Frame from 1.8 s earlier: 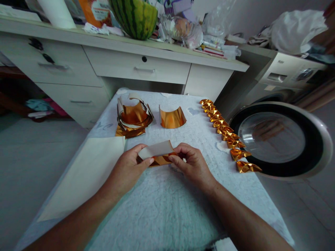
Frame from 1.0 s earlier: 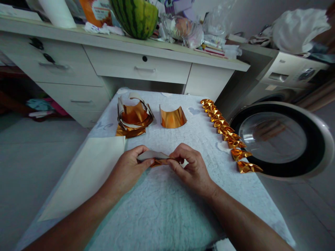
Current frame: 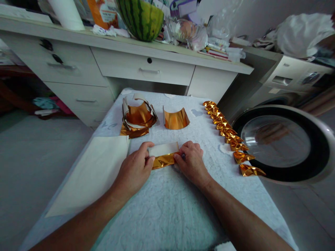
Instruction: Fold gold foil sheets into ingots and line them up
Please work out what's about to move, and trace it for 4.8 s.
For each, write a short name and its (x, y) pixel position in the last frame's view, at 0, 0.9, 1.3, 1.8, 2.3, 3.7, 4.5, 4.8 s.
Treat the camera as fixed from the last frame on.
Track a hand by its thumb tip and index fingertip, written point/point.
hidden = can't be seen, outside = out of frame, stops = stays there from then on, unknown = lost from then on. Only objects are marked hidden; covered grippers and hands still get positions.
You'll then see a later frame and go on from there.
left hand: (153, 156)/(155, 147) (165, 172)/(174, 164) (166, 173)/(174, 164) (167, 173)/(174, 164) (161, 167)/(162, 169) (151, 164)/(157, 161) (152, 164)/(159, 161) (160, 163)/(158, 161)
right hand: (176, 154)/(178, 159) (176, 154)/(178, 159) (178, 154)/(179, 156) (178, 155)/(172, 158) (174, 158)/(171, 159) (176, 160)/(180, 154) (175, 160)/(173, 162) (172, 162)/(170, 163)

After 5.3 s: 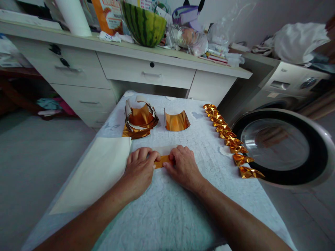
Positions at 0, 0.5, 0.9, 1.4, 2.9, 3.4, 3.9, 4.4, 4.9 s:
left hand: (151, 164)/(158, 161) (151, 165)/(160, 159) (152, 164)/(163, 159) (161, 168)/(164, 161) (151, 159)/(157, 161) (160, 175)/(164, 170) (163, 170)/(162, 174) (163, 172)/(165, 175) (165, 170)/(165, 174)
right hand: (166, 163)/(171, 160) (177, 161)/(176, 156) (181, 165)/(179, 158) (177, 162)/(175, 161) (172, 167)/(167, 172) (171, 170)/(167, 172) (173, 168)/(172, 170) stops

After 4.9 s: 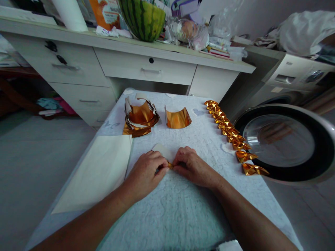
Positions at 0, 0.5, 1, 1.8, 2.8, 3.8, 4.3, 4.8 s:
left hand: (167, 168)/(167, 172) (165, 164)/(164, 171) (164, 165)/(162, 171) (163, 165)/(165, 166) (161, 167)/(169, 166) (161, 168)/(168, 167) (162, 162)/(164, 153) (159, 160)/(158, 138)
right hand: (174, 168)/(174, 169) (173, 164)/(174, 168) (173, 164)/(174, 167) (173, 164)/(174, 167) (167, 165)/(174, 154) (179, 164)/(178, 139) (171, 166)/(176, 152) (171, 167)/(173, 152)

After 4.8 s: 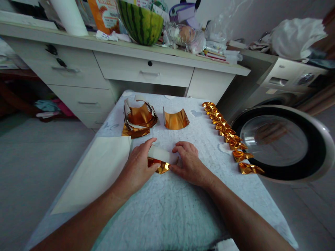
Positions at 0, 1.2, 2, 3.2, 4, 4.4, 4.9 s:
gold foil sheet with white backing: (162, 159) (167, 156) (168, 153) (168, 158) stops
left hand: (157, 161)/(157, 139) (160, 158)/(160, 145) (159, 160)/(165, 155) (164, 171)/(167, 174) (162, 171)/(161, 173) (161, 171)/(164, 170) (161, 171)/(160, 171)
right hand: (170, 167)/(172, 153) (176, 154)/(182, 142) (176, 151)/(179, 152) (175, 161)/(170, 164) (170, 170)/(168, 172) (170, 168)/(169, 171) (169, 167)/(169, 171)

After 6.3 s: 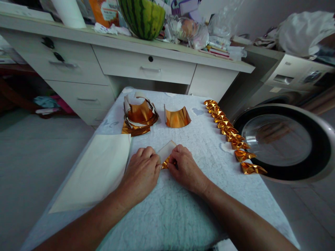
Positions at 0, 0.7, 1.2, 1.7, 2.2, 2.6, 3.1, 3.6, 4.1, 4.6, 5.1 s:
left hand: (159, 164)/(158, 169) (158, 165)/(164, 166) (158, 165)/(167, 161) (159, 165)/(166, 162) (159, 165)/(166, 162) (159, 166)/(166, 162) (163, 165)/(168, 163) (163, 165)/(164, 160) (162, 163)/(161, 142) (156, 150)/(150, 139) (155, 148)/(155, 142)
right hand: (171, 164)/(171, 168) (171, 164)/(169, 165) (166, 165)/(168, 165) (165, 165)/(167, 156) (172, 162)/(160, 146) (175, 164)/(160, 147) (178, 150)/(177, 145) (176, 154)/(177, 149) (177, 151)/(178, 150) (175, 155)/(179, 155) (175, 153)/(178, 151)

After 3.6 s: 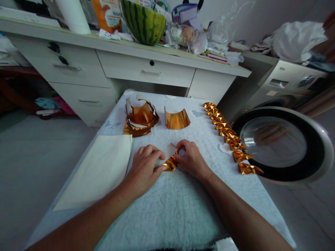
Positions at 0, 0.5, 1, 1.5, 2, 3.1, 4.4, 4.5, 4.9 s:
gold foil sheet with white backing: (169, 158) (169, 154) (167, 151) (167, 151) (167, 148) (163, 151) (162, 158) stops
left hand: (163, 165)/(164, 160) (162, 163)/(161, 143) (157, 151)/(151, 140) (156, 149)/(155, 143) (161, 154)/(161, 143) (158, 153)/(162, 142) (158, 163)/(166, 151) stops
right hand: (176, 155)/(177, 149) (177, 152)/(178, 150) (175, 155)/(179, 155) (175, 153)/(178, 152) (172, 155)/(177, 155) (177, 162)/(168, 158) (167, 168)/(166, 170) (166, 168)/(166, 170) (165, 166)/(166, 168)

